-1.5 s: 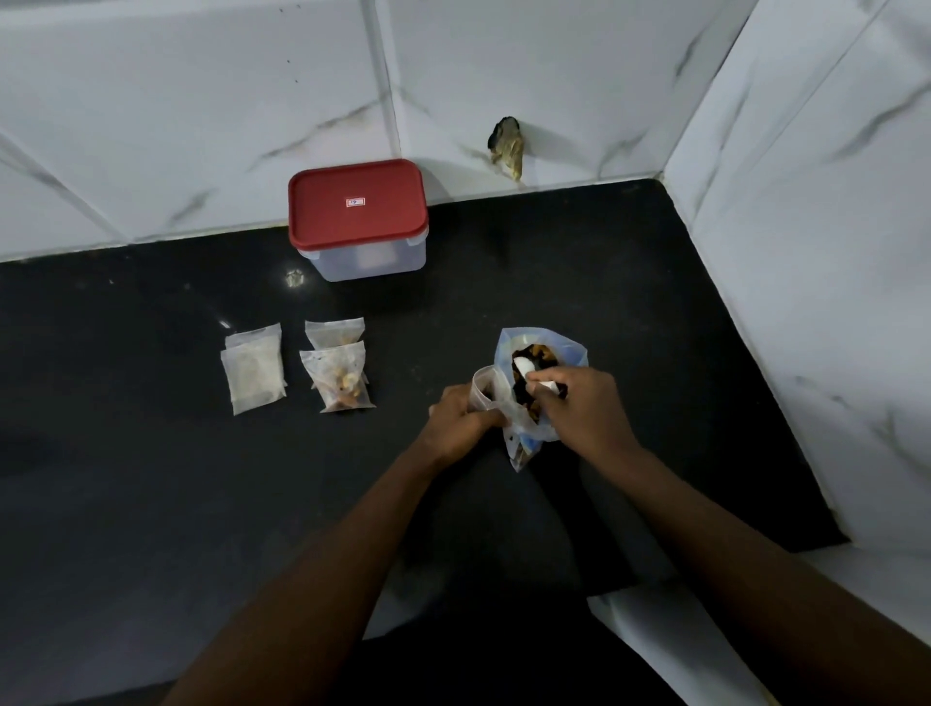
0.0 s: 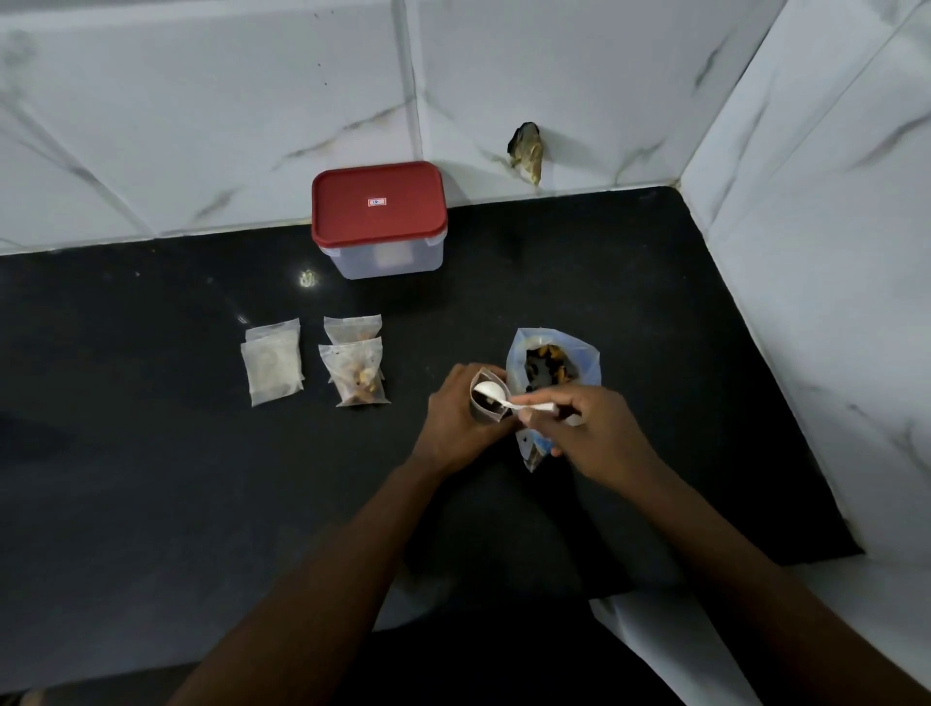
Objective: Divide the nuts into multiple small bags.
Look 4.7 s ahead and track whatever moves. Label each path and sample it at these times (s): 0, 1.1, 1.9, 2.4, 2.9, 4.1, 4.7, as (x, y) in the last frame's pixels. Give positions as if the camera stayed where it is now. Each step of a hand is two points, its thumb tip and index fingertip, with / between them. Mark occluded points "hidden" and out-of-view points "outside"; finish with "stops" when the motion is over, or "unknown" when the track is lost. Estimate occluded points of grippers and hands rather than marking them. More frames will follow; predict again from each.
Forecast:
white plastic measuring spoon: (516, 403) (546, 376) (553, 390) (554, 374) (554, 390) (568, 381) (511, 408)
small clear zip bag: (490, 399) (493, 390) (490, 389) (492, 414) (496, 419) (486, 412) (484, 407)
left hand: (529, 415)/(508, 380) (514, 417)/(515, 390) (523, 413)/(515, 371) (510, 439)/(497, 405) (518, 434)/(509, 413) (517, 430)/(502, 406) (514, 424)/(500, 404)
right hand: (531, 410)/(515, 398) (541, 388)/(535, 375) (561, 393)/(550, 387) (558, 374)/(548, 367) (563, 382)/(555, 389) (590, 382)/(570, 379) (524, 407)/(509, 401)

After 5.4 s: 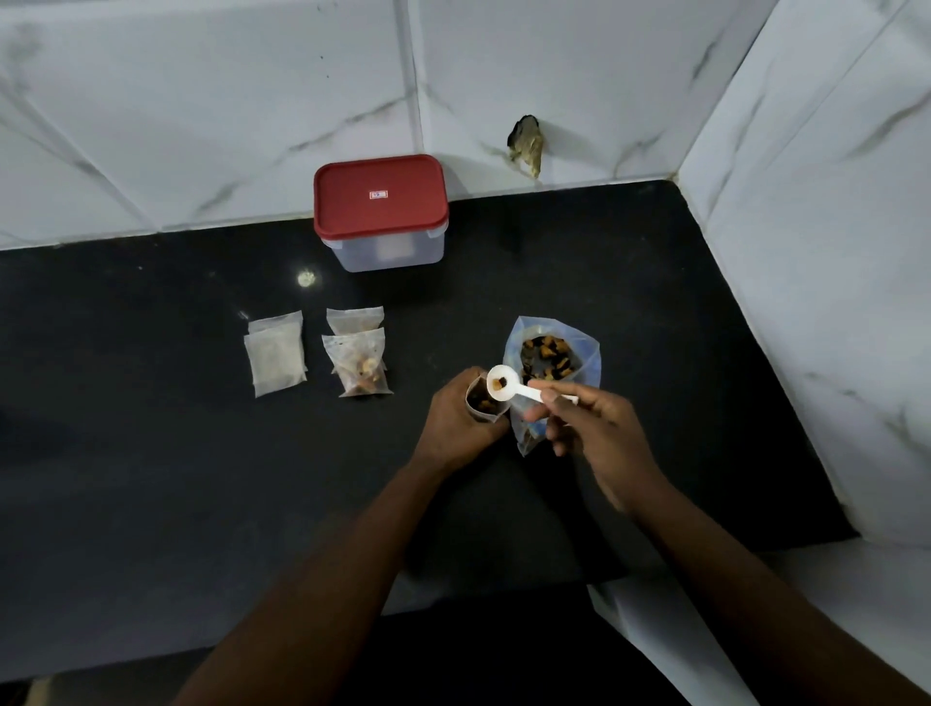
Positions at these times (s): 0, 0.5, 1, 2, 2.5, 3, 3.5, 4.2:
white plastic measuring spoon: (527, 392) (572, 370) (555, 381) (554, 374) (539, 395) (562, 367) (550, 380) (541, 385)
right hand: (552, 399)/(535, 388) (581, 373)/(569, 367) (563, 382)/(548, 377) (580, 377)/(560, 370) (556, 404)/(543, 389) (565, 374)/(555, 360) (553, 375)/(542, 375) (555, 379)/(544, 382)

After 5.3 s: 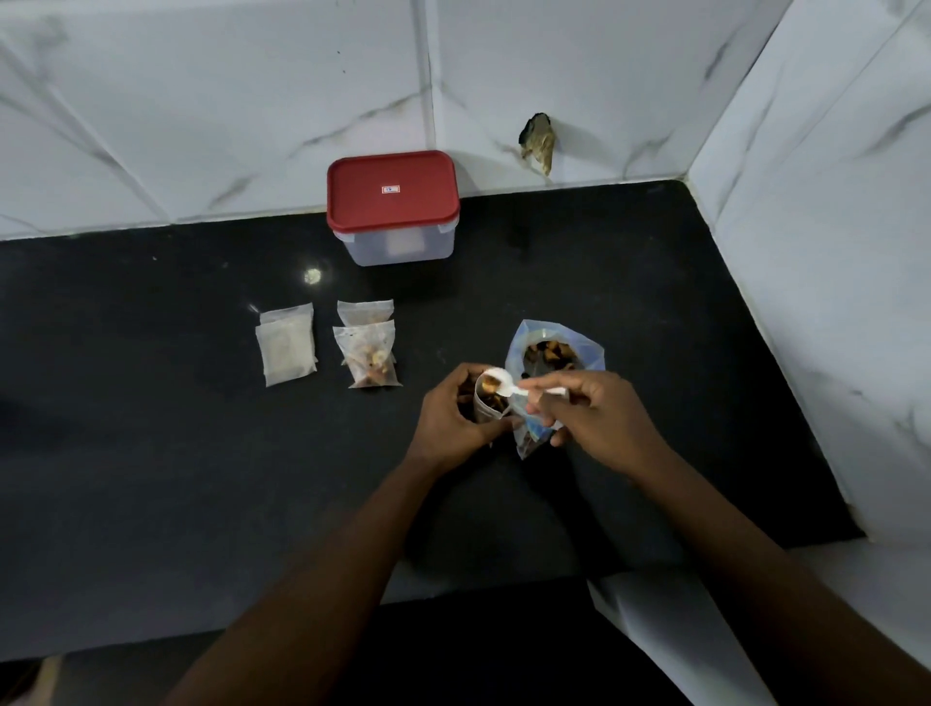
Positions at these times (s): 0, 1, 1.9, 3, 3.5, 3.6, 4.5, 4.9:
white plastic measuring spoon: (519, 390) (565, 381) (572, 385) stops
small clear zip bag: (492, 399) (492, 404) (450, 424) (367, 419) (362, 385) (360, 380) (361, 388) (361, 388)
left hand: (516, 420)/(498, 376) (493, 422)/(497, 380) (445, 421)/(440, 408) (349, 408)/(359, 403) (341, 372)/(349, 374) (342, 365)/(347, 366) (280, 346)/(275, 341) (269, 340)/(252, 340)
right hand: (539, 396)/(522, 382) (564, 396)/(563, 382) (483, 408)/(474, 404) (372, 398)/(369, 397) (371, 367)/(379, 365) (371, 362)/(380, 357) (317, 327)/(310, 317) (288, 323)/(283, 304)

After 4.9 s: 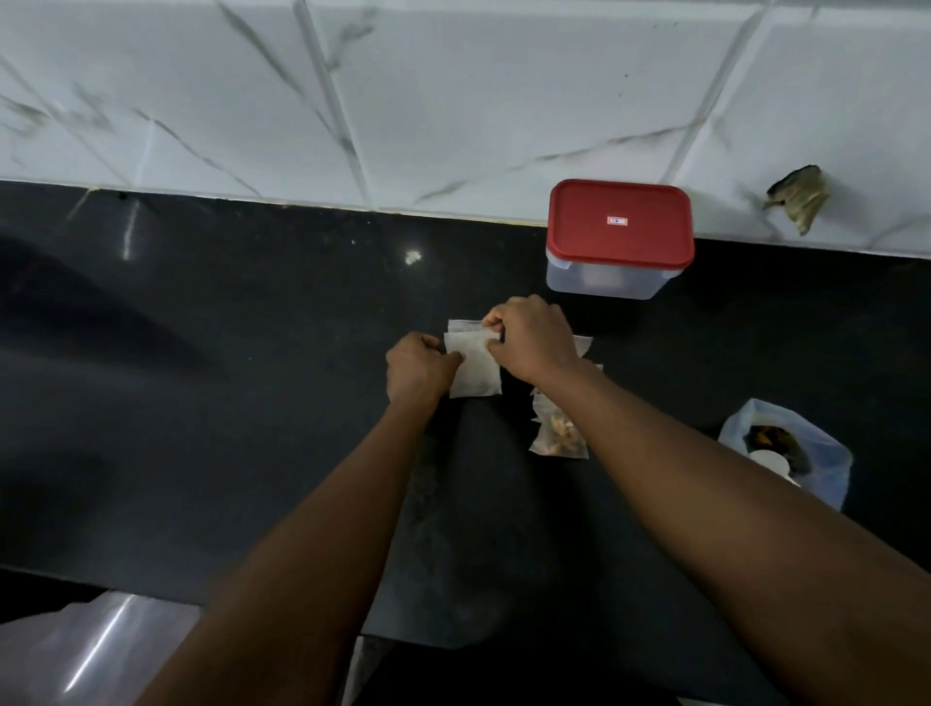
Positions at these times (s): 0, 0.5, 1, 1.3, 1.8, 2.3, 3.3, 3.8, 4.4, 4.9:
small clear zip bag: (473, 362) (464, 368) (502, 356) (580, 366) (694, 429) (729, 445) (714, 454) (704, 444) (714, 468) (699, 478)
left hand: (458, 350)/(439, 345) (443, 354)/(442, 345) (487, 337)/(486, 316) (618, 410)/(581, 314) (723, 456)/(711, 393) (754, 474)/(740, 405) (723, 474)/(714, 423) (737, 474)/(716, 438) (760, 509)/(727, 458) (732, 523)/(713, 468)
right hand: (488, 341)/(485, 320) (476, 341)/(475, 331) (521, 341)/(515, 339) (598, 367)/(598, 363) (730, 424)/(715, 431) (766, 438)/(784, 425) (724, 462)/(742, 481) (837, 451)/(832, 435) (801, 517)/(821, 504) (819, 485)/(805, 468)

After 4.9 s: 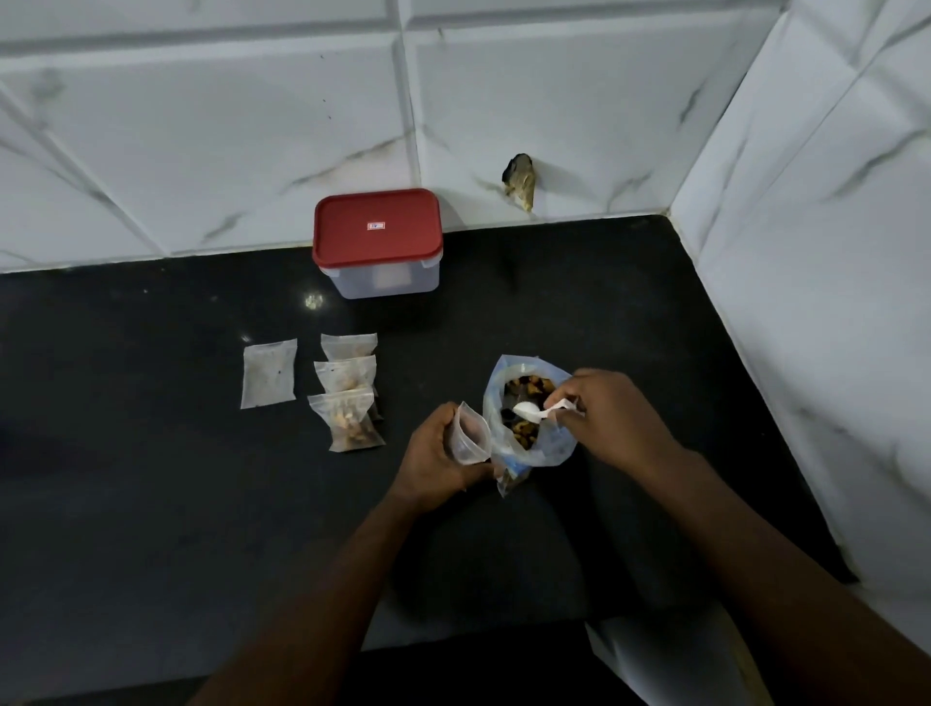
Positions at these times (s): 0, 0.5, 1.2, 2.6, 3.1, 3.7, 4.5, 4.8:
white plastic measuring spoon: (545, 412) (547, 421) (547, 423) (540, 425) (536, 399) (519, 390) (481, 417) (485, 417)
small clear zip bag: (468, 435) (478, 445) (475, 437) (485, 447) (479, 445) (469, 413) (459, 422) (458, 426)
left hand: (499, 467)/(479, 423) (507, 469)/(487, 433) (503, 465)/(481, 423) (500, 463)/(498, 445) (500, 467)/(492, 446) (494, 435)/(477, 401) (485, 440)/(473, 402) (482, 444)/(468, 399)
right hand: (554, 415)/(544, 403) (556, 413)/(544, 412) (556, 417)/(546, 415) (560, 425)/(548, 421) (561, 402)/(548, 400) (549, 392)/(532, 387) (504, 432)/(493, 405) (515, 433)/(502, 411)

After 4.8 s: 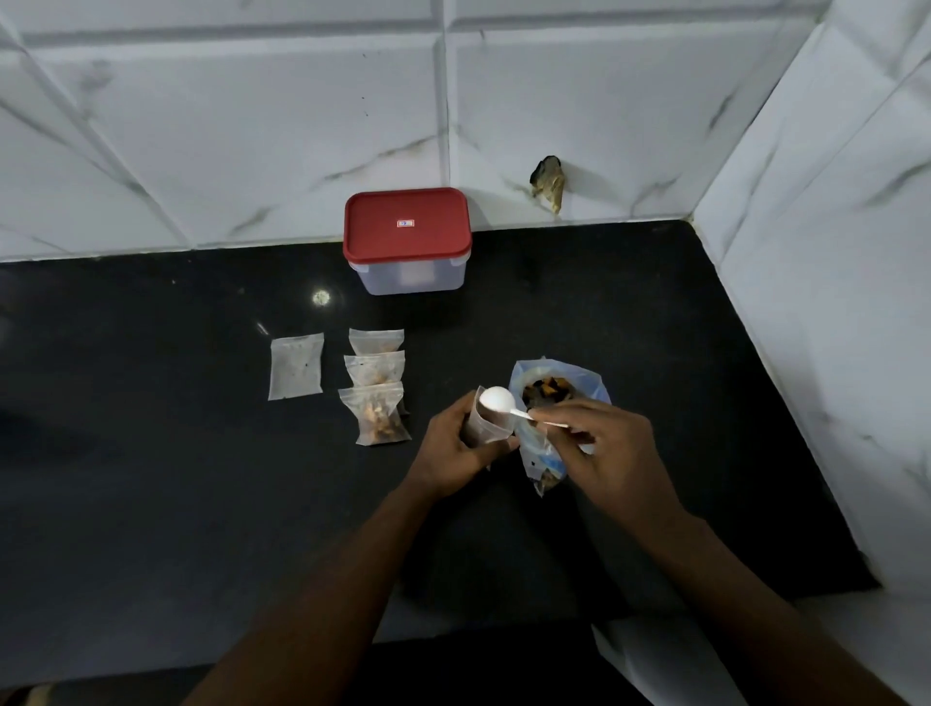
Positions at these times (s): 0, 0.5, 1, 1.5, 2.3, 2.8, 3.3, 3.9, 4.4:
white plastic measuring spoon: (521, 413) (589, 392) (561, 389) (570, 398) (575, 414) (567, 426) (558, 429) stops
left hand: (511, 441)/(499, 396) (506, 453)/(503, 410) (515, 449)/(507, 414) (512, 446)/(505, 412) (516, 450)/(509, 414) (521, 445)/(511, 414) (524, 444)/(514, 420) (519, 444)/(514, 422) (509, 445)/(517, 439)
right hand: (549, 429)/(536, 408) (609, 407)/(605, 393) (570, 397)/(559, 380) (580, 407)/(574, 402) (579, 422)/(569, 410) (575, 431)/(563, 422) stops

